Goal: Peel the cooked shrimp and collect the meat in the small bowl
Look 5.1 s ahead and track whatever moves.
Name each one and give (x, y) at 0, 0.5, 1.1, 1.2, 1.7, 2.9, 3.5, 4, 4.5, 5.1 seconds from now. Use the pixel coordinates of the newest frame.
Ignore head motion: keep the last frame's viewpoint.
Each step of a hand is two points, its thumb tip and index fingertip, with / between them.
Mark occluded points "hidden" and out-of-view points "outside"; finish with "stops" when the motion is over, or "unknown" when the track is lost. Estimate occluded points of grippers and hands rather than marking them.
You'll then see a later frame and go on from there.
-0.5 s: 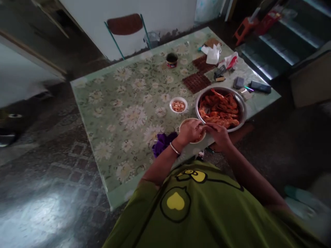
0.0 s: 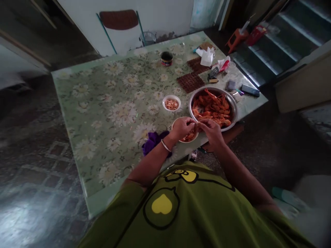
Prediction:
left hand: (193, 124)/(196, 124) (190, 121)/(193, 122) (195, 123)/(197, 123) (196, 123)/(197, 123) (192, 121)/(194, 122) (188, 119)/(188, 121) (191, 121)/(192, 121) (190, 121)/(193, 121) (190, 121)/(191, 122) (190, 121)/(191, 123)

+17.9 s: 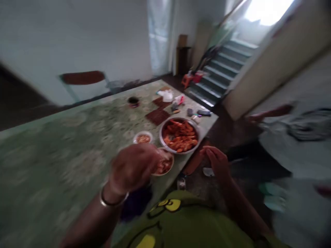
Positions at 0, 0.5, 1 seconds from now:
right hand: (213, 147)/(211, 146) (223, 137)/(222, 116) (262, 123)/(260, 116)

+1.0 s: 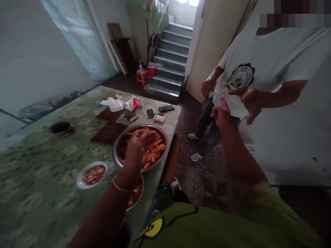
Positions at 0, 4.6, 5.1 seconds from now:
right hand: (214, 104)/(211, 97) (171, 158)/(166, 154) (168, 158)/(165, 154)

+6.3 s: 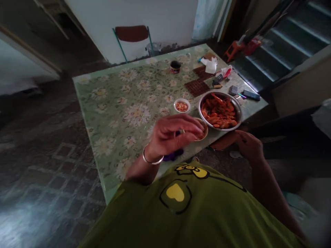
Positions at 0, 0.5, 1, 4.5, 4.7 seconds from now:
right hand: (236, 136)/(234, 132) (236, 136)/(234, 132) (242, 139)/(239, 136) (247, 112)/(245, 110) (265, 101)/(264, 95)

